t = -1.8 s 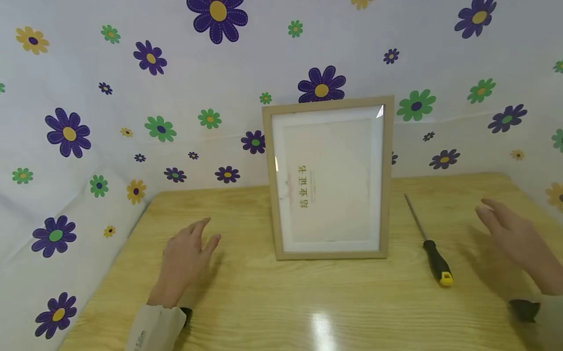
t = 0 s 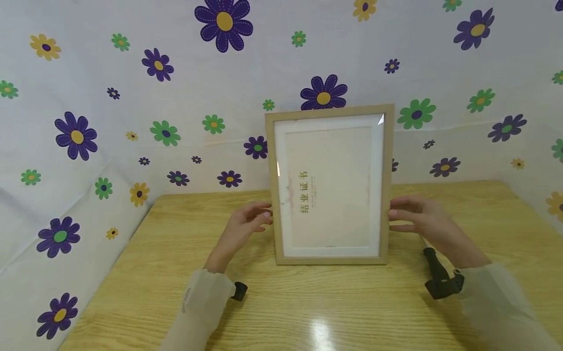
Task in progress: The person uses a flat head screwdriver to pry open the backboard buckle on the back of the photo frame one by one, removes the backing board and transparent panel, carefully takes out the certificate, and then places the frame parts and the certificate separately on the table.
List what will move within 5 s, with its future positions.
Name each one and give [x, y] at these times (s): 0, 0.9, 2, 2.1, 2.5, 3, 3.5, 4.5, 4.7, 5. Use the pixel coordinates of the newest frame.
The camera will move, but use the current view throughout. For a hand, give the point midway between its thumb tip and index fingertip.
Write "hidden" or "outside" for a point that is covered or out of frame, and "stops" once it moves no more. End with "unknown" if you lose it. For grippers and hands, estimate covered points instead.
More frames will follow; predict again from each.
wooden photo frame: [331, 187] [330, 187] [339, 176] [340, 176] [333, 185] [315, 195] [300, 216] [303, 238] [308, 240] [319, 245]
left hand: [272, 209] [279, 207] [279, 192] [281, 191] [276, 180] [249, 170] [246, 174] [245, 214] [248, 215] [254, 221]
right hand: [385, 208] [379, 212] [385, 212] [387, 214] [384, 220] [375, 240] [364, 257] [381, 225] [380, 227] [387, 241]

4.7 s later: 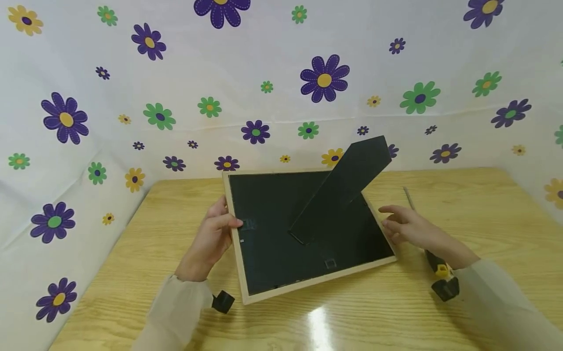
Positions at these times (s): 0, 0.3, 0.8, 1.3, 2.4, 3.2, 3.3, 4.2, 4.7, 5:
wooden photo frame: [307, 228] [317, 233] [321, 241] [321, 248] stops
black and yellow screwdriver: [428, 253] [428, 253] [428, 253] [428, 253] [428, 253] [428, 253] [428, 253] [421, 233] [417, 222] [412, 208]
left hand: [246, 203] [252, 209] [254, 218] [258, 226] [255, 234] stops
right hand: [379, 216] [386, 229] [392, 238] [392, 250] [393, 248] [424, 228] [425, 227] unknown

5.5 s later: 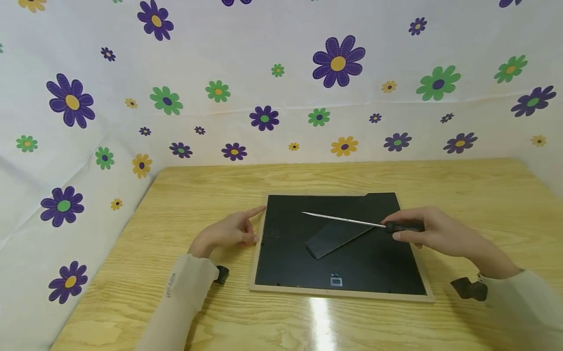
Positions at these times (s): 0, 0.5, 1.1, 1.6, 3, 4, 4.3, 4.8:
black and yellow screwdriver: [376, 225] [371, 230] [346, 237] [339, 236] [338, 236] [337, 235] stops
left hand: [264, 223] [264, 235] [271, 236] [270, 236] unknown
right hand: [388, 227] [380, 232] [356, 234] [347, 234] [346, 235] [345, 235] stops

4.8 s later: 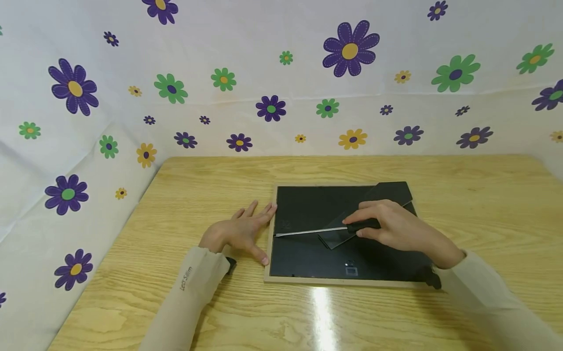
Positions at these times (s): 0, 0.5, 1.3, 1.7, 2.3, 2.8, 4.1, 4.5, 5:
black and yellow screwdriver: [341, 228] [341, 229] [322, 203] [327, 204] [325, 208] [306, 200] [262, 197] [297, 200] [326, 200]
right hand: [349, 228] [350, 228] [338, 186] [347, 188] [345, 193] [318, 180] [245, 171] [303, 174] [341, 169]

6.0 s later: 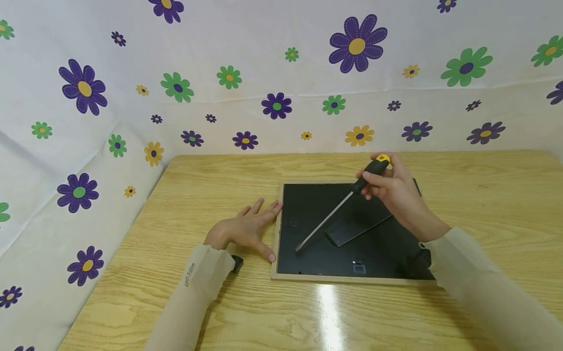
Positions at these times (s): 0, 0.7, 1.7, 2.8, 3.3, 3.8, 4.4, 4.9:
black and yellow screwdriver: [347, 197] [351, 199] [323, 202] [312, 199] [307, 198] stops
right hand: [366, 164] [367, 166] [326, 166] [312, 162] [305, 161] [299, 159] stops

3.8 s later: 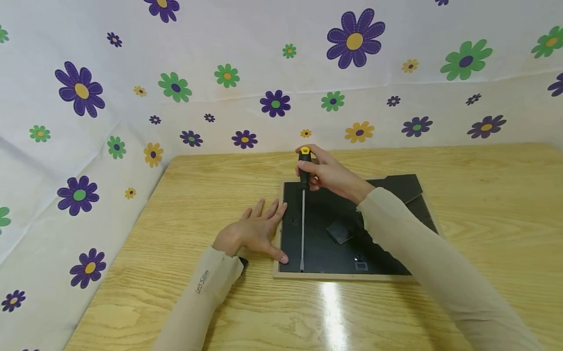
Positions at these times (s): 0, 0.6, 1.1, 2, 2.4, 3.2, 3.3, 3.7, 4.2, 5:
black and yellow screwdriver: [304, 195] [303, 194] [305, 198] [302, 229] [305, 195] [300, 197] [304, 199] [288, 218] [278, 268] [347, 188]
right hand: [299, 157] [297, 156] [295, 158] [291, 209] [298, 153] [294, 158] [298, 160] [276, 192] [264, 256] [350, 144]

